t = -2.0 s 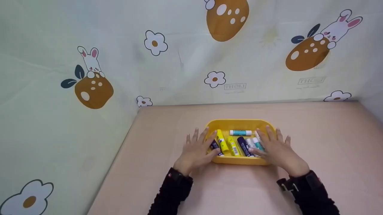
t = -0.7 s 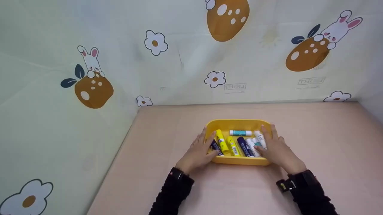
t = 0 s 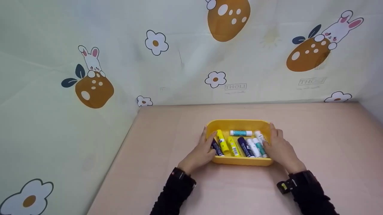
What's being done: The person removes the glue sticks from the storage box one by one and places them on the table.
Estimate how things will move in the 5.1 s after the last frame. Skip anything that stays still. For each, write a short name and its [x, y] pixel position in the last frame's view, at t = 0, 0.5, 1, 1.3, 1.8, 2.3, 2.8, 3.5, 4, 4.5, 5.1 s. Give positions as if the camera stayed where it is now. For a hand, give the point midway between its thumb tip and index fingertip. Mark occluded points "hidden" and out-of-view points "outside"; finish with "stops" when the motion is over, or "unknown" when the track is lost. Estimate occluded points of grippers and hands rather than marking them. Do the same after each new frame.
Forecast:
yellow plastic storage box: [241, 142] [241, 143] [242, 144] [242, 146] [243, 150] [243, 153] stops
left hand: [213, 142] [211, 141] [211, 143] [212, 146] [213, 152] [212, 154] [209, 151] [205, 141] [205, 143] [206, 144] [207, 148]
right hand: [265, 133] [269, 136] [269, 139] [272, 141] [274, 144] [274, 147] [273, 148] [273, 149] [273, 147] [260, 136] [249, 150]

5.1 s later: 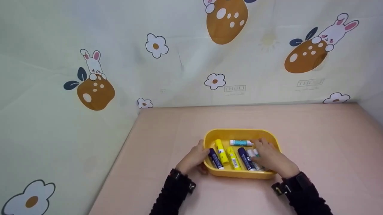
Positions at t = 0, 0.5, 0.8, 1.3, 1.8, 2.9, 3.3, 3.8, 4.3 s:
white glue stick: hidden hidden hidden hidden hidden [270, 151] [276, 149] [286, 147] [292, 151]
right hand: [248, 151] [248, 152] [248, 151] [250, 152] [251, 151] [259, 146] [265, 142] [274, 140] [281, 145]

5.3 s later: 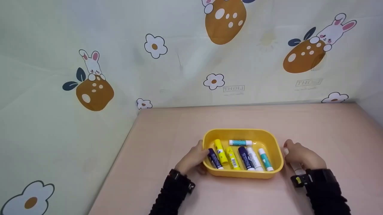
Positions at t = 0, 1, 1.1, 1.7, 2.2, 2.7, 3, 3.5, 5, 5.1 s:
right hand: [284, 157] [280, 143] [279, 141] [258, 146] [254, 148] [251, 154] [249, 155] [248, 156] [254, 156] [254, 157]

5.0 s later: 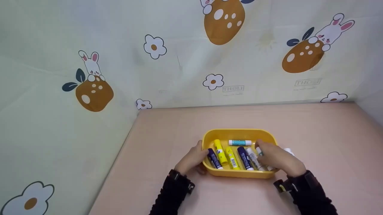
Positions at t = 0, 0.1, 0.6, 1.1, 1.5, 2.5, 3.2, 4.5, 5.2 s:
teal and white glue stick: [263, 157] [264, 157] [273, 154] [287, 149] [290, 148] [294, 152] [297, 155] hidden [300, 160]
right hand: [253, 156] [254, 156] [263, 153] [275, 148] [276, 147] [284, 153] [284, 154] [262, 139] [248, 152]

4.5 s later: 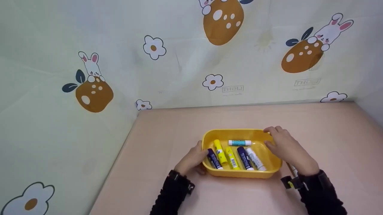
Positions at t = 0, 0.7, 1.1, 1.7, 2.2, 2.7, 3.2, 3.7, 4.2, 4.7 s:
white glue stick: [256, 159] [256, 159] [256, 159] [252, 156] [252, 156] [258, 153] [267, 150] [281, 147] [299, 149] [301, 154]
right hand: [262, 139] [248, 152] [247, 155] [245, 154] [246, 155] [249, 151] [256, 147] [271, 143] [290, 145] [293, 151]

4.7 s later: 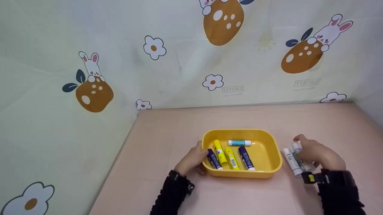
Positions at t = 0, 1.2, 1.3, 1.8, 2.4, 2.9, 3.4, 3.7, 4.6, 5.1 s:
white glue stick: [301, 154] [305, 159] [305, 159] [306, 162] stops
right hand: [293, 152] [294, 154] [294, 155] [294, 155] [290, 146] [264, 144] [248, 157] [247, 157] [239, 156] [242, 159]

